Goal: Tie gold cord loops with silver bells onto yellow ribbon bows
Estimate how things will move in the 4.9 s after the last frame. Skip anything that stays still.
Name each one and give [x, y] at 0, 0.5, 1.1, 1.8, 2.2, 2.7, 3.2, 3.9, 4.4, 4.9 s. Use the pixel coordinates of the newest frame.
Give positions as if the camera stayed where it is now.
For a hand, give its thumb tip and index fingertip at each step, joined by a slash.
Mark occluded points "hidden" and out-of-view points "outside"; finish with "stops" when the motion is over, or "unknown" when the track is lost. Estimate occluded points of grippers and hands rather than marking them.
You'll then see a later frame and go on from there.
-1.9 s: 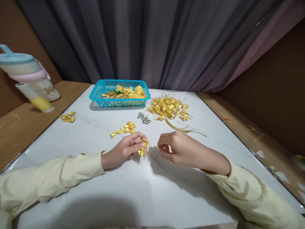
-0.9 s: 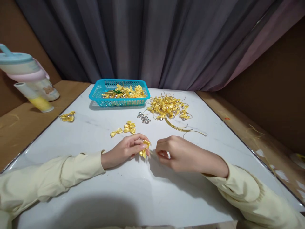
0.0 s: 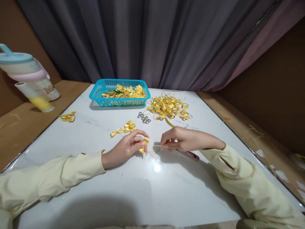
yellow ribbon bow: [143, 146] [146, 143] [146, 140] [147, 144] [147, 144] [147, 145] [146, 146] [146, 147] [145, 149] [146, 154]
needle with thin thread: [159, 146] [160, 149] [151, 160] [155, 147] [157, 141] [173, 142] [179, 139] [189, 131] [190, 130] [194, 122]
left hand: [147, 142]/[148, 139] [147, 142]/[150, 141] [145, 138]/[147, 138] [147, 141]/[144, 143] [148, 144]/[147, 140] [148, 145]/[147, 146] [148, 146]/[148, 145] [146, 146]/[147, 145] [147, 148]/[148, 146] [146, 151]/[149, 147]
right hand: [167, 146]/[163, 152] [172, 149]/[167, 156] [160, 173]/[165, 183] [146, 153]/[145, 139] [159, 140]/[159, 144] [176, 143]/[178, 148] [186, 140]/[185, 142] [196, 135]/[196, 138] [194, 130]/[197, 134] [199, 120]/[198, 125]

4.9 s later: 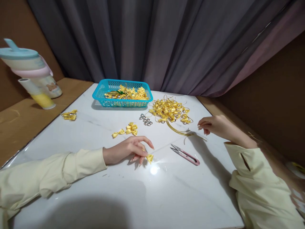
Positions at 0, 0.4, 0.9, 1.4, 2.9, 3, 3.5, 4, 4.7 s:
yellow ribbon bow: [149, 157] [150, 153] [150, 149] [153, 151] [153, 164] stops
needle with thin thread: [196, 127] [195, 126] [195, 123] [195, 118] [151, 120] [151, 120] [149, 120] [147, 120] [144, 121]
left hand: [149, 154]/[152, 150] [149, 151]/[153, 147] [150, 145]/[153, 144] [153, 148]/[152, 149] [147, 166]/[147, 165] [147, 166]/[146, 165] [146, 165]/[145, 166] stops
right hand: [201, 125]/[199, 130] [201, 125]/[198, 128] [200, 121]/[198, 124] [198, 117]/[195, 118] [157, 119]/[153, 123] [158, 118]/[154, 123] [155, 118]/[152, 122] [153, 119]/[150, 123] [148, 124]/[147, 128]

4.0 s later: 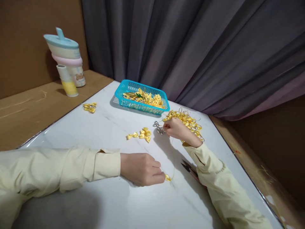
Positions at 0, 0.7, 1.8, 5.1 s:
yellow ribbon bow: [167, 178] [167, 178] [166, 177] [165, 146]
needle with thin thread: [163, 129] [159, 129] [158, 130] outside
small silver bell: hidden hidden [158, 130] [283, 142]
left hand: [160, 177]/[156, 178] [158, 177]/[156, 177] [157, 176]/[156, 176] [164, 147]/[163, 149]
right hand: [170, 130]/[166, 134] [164, 134]/[162, 137] [162, 134]/[160, 135] unknown

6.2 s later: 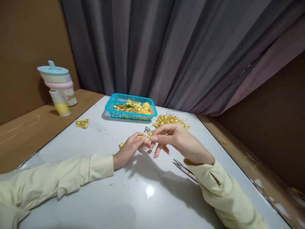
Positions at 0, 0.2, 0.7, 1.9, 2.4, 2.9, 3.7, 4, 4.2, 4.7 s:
yellow ribbon bow: [142, 137] [140, 138] hidden [153, 144] [151, 144] [151, 146] [153, 146] [155, 148] [156, 150] [156, 151]
needle with thin thread: [148, 139] [142, 137] [142, 135] [194, 105] [204, 100] [199, 105] [200, 115] [186, 131] [166, 147] [162, 147]
small silver bell: [150, 151] [148, 158] hidden hidden hidden [143, 154] [149, 153] [149, 159] [148, 158] hidden
left hand: [148, 136]/[147, 139] [149, 140]/[149, 142] [151, 145]/[143, 148] [152, 144]/[149, 149] [151, 144]/[148, 149] [151, 144]/[147, 149] [151, 146]/[151, 150] [153, 147]/[152, 153] [153, 149]/[154, 155] [158, 150]/[157, 160]
right hand: [151, 138]/[151, 143] [142, 136]/[142, 140] [143, 134]/[143, 137] [191, 109]/[193, 113] [200, 105]/[202, 109] [197, 109]/[200, 111] [206, 123]/[203, 121] [189, 134]/[186, 132] [166, 148]/[166, 150] [160, 149]/[161, 156]

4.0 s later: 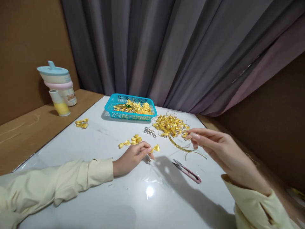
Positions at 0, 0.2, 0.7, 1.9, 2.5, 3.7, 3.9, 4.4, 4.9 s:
needle with thin thread: [186, 132] [166, 148] [161, 148] [163, 154] [161, 157] [159, 158] [159, 158] [163, 157] [161, 159]
left hand: [153, 148]/[152, 154] [153, 150]/[153, 156] [157, 151]/[157, 161] [153, 149]/[150, 158] [153, 148]/[151, 157] [154, 151]/[150, 161] [153, 150]/[149, 161] [154, 149]/[152, 159] [154, 148]/[151, 159]
right hand: [189, 135]/[186, 133] [166, 149]/[165, 151] [160, 150]/[161, 157] [166, 151]/[161, 143] [162, 157]/[163, 163] [161, 156]/[162, 161] [161, 156]/[162, 160] [163, 155]/[164, 161] [162, 157]/[163, 166]

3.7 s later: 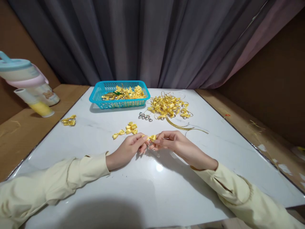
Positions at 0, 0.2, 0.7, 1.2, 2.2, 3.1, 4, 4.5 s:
right hand: [154, 141]/[157, 145] [154, 141]/[156, 145] [155, 139]/[159, 146] [154, 143]/[159, 150] [155, 143]/[158, 148] [155, 140]/[156, 146] [156, 146]/[157, 150] [154, 145]/[152, 150]

